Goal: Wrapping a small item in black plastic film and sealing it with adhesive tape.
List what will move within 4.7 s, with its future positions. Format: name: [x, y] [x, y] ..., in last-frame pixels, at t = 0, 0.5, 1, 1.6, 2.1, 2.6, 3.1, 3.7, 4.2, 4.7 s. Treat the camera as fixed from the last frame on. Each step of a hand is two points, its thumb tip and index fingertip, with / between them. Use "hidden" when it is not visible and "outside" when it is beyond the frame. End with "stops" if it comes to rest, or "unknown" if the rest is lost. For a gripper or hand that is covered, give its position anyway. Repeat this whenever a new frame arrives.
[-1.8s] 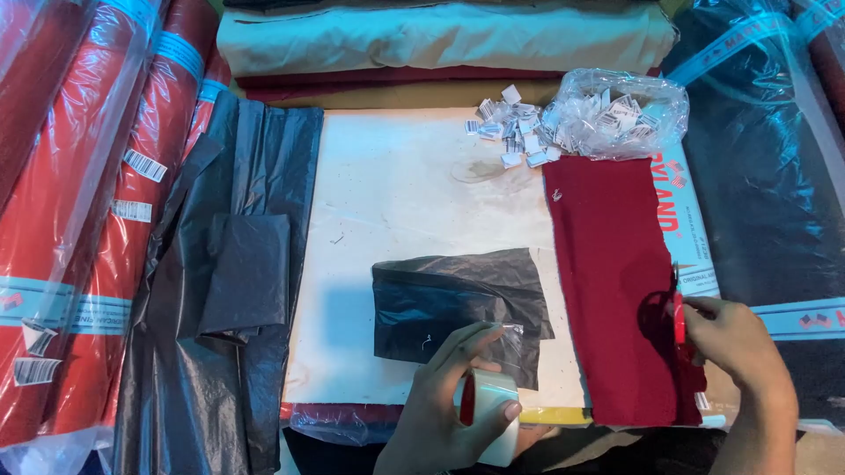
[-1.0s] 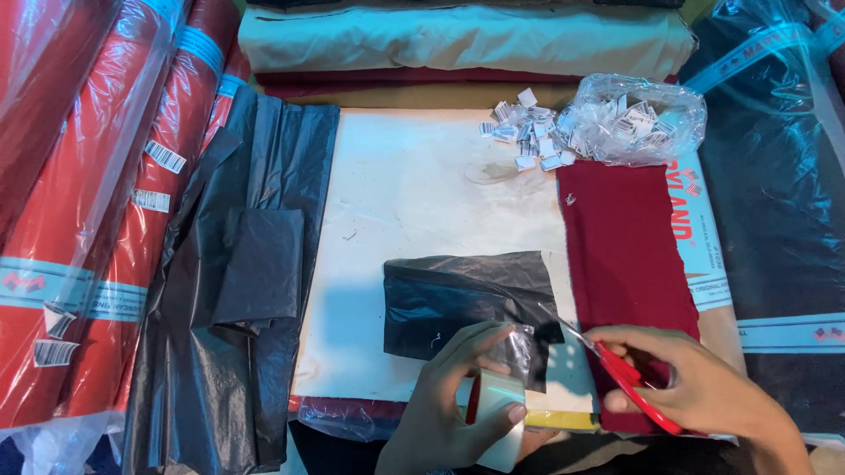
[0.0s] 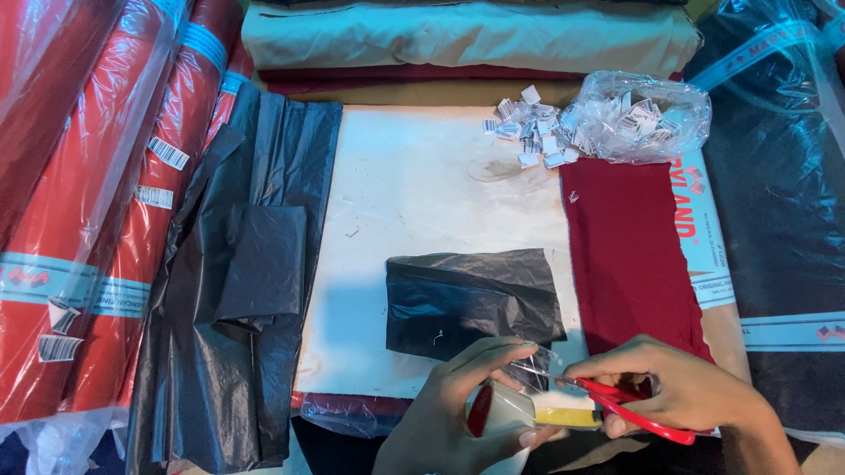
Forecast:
red-handled scissors: [605, 395] [605, 394] [607, 388] [567, 258] [542, 237] [544, 231] [612, 232] [616, 238] stops
roll of clear tape: [502, 420] [503, 418] [493, 412] hidden hidden hidden [376, 208] stops
left hand: [538, 420]/[536, 343] [540, 422]/[534, 342] [530, 418]/[522, 323] [423, 223]/[441, 170] [410, 205]/[404, 154] [407, 193]/[409, 156] [458, 252]/[466, 234] [449, 332]/[455, 305] [459, 337]/[451, 288] [438, 343]/[446, 289]
right hand: [593, 428]/[555, 381] [598, 426]/[562, 379] [599, 418]/[565, 379] [564, 272]/[575, 246] [546, 248]/[550, 222] [548, 244]/[556, 219] [608, 249]/[627, 229] [537, 276]/[534, 270] [472, 351]/[471, 299] [505, 341]/[476, 302]

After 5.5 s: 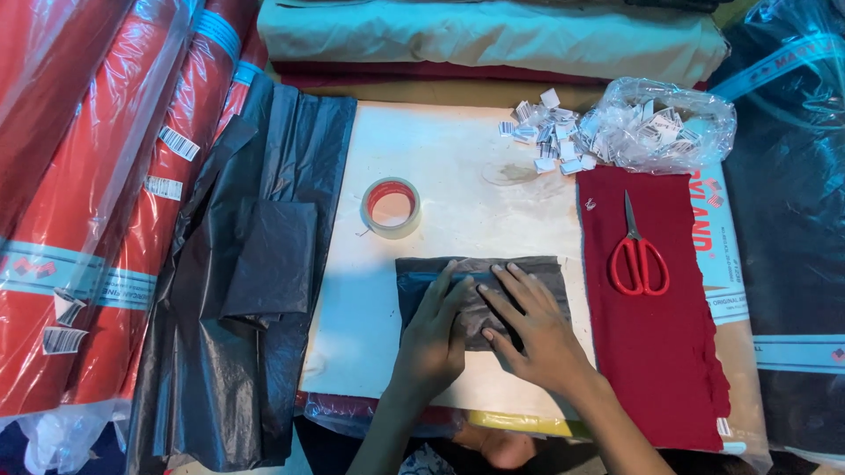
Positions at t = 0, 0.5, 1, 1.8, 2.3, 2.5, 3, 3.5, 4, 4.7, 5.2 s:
left hand: [464, 317]/[471, 279] [470, 317]/[462, 279] [401, 271]/[390, 247] [420, 293]/[422, 277] [413, 279]/[418, 253] [411, 278]/[414, 248] [419, 286]/[414, 251] [449, 341]/[444, 284] [453, 339]/[442, 281] [468, 348]/[466, 303] [468, 350]/[465, 304]
right hand: [487, 331]/[479, 287] [492, 303]/[487, 295] [473, 318]/[475, 290] [475, 321]/[478, 290] [480, 265]/[468, 224] [488, 265]/[473, 222] [490, 270]/[474, 228] [494, 270]/[477, 229] [492, 273]/[473, 230] [474, 275]/[459, 235] [453, 273]/[437, 234]

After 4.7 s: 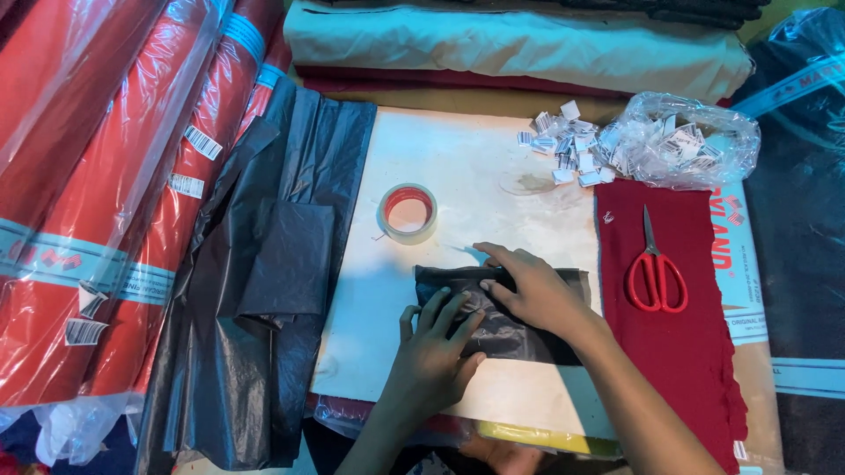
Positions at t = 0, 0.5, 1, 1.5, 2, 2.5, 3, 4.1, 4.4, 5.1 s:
small black plastic film parcel: [500, 314] [497, 316] [497, 317] [498, 319] [501, 327] [500, 326] [502, 326] [497, 327] stops
left hand: [480, 359]/[480, 314] [479, 361]/[478, 315] [475, 355]/[479, 314] [471, 358]/[475, 311] [430, 315]/[443, 284] [424, 297]/[430, 292] [439, 333]/[433, 307] [455, 355]/[460, 306] [452, 359]/[457, 316] [430, 338]/[436, 313]
right hand: [489, 286]/[474, 245] [467, 283]/[452, 243] [464, 286]/[444, 251] [468, 308]/[453, 272] [471, 321]/[474, 273] [476, 317]/[471, 283] [488, 318]/[481, 286] [500, 305]/[496, 271] [465, 289]/[460, 295] [449, 294]/[453, 297]

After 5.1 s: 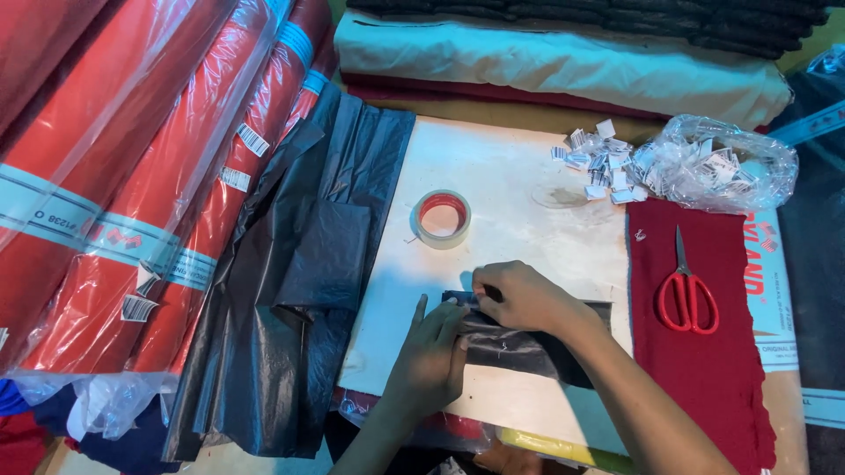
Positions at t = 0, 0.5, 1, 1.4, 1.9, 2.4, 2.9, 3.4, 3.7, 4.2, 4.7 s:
left hand: [463, 339]/[470, 315] [470, 344]/[475, 320] [466, 340]/[475, 322] [466, 328]/[470, 307] [459, 291]/[461, 277] [462, 299]/[450, 296] [463, 298]/[448, 299] [466, 293]/[458, 295] [464, 296]/[454, 296] [464, 298]/[456, 296] [495, 307]/[486, 298]
right hand: [481, 299]/[485, 302] [478, 302]/[479, 300] [479, 300]/[477, 300] [472, 369]/[491, 341] [469, 366]/[479, 341] [480, 364]/[480, 350] [487, 367]/[488, 363] [494, 361]/[492, 346] [498, 360]/[494, 353] [505, 370]/[493, 355] [489, 359]/[486, 350]

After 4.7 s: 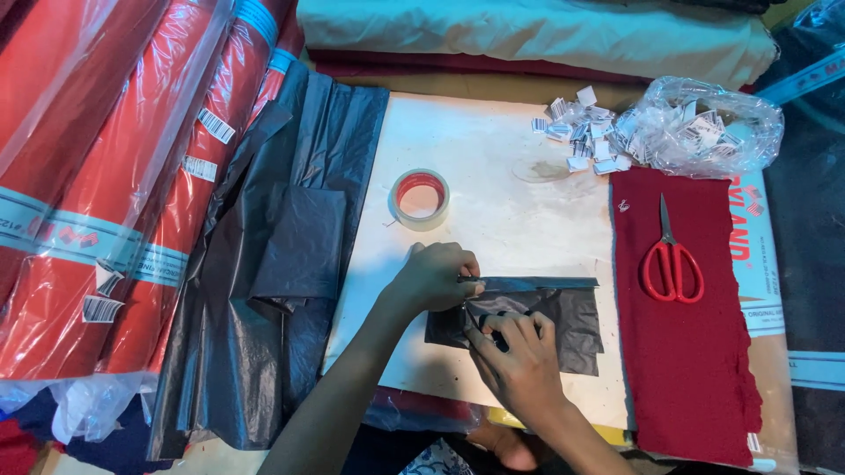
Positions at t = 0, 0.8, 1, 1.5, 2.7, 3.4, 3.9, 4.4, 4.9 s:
left hand: [481, 287]/[473, 278] [482, 285]/[473, 276] [481, 285]/[473, 278] [481, 286]/[473, 277] [457, 308]/[455, 282] [441, 302]/[431, 276] [446, 306]/[440, 275] [449, 308]/[447, 276] [452, 301]/[455, 281]
right hand: [476, 341]/[472, 332] [468, 344]/[468, 328] [468, 338]/[463, 329] [469, 347]/[461, 332] [469, 310]/[463, 288] [488, 320]/[487, 286] [543, 309]/[546, 294] [530, 313]/[541, 292] [536, 316]/[542, 295]

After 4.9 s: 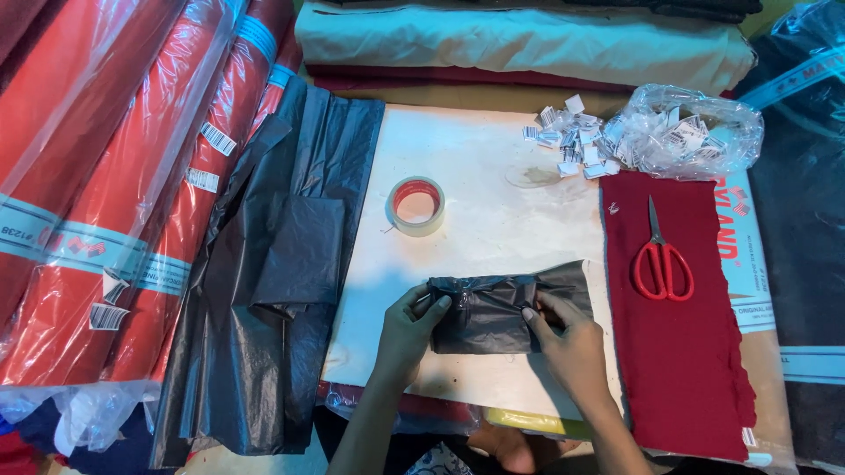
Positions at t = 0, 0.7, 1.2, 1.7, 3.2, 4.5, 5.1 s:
small black plastic film parcel: [507, 311] [511, 310] [509, 313] [509, 312] [509, 310] [516, 304] [519, 293]
left hand: [446, 301]/[449, 281] [429, 299]/[430, 277] [431, 291]/[429, 273] [441, 294]/[442, 278] [430, 308]/[429, 291] [510, 319]/[514, 284] [517, 328]/[519, 286]
right hand: [529, 313]/[534, 294] [534, 318]/[551, 283] [465, 315]/[460, 292] [457, 312]/[455, 280] [500, 325]/[495, 303] [527, 341]/[530, 327] [550, 371]/[545, 359]

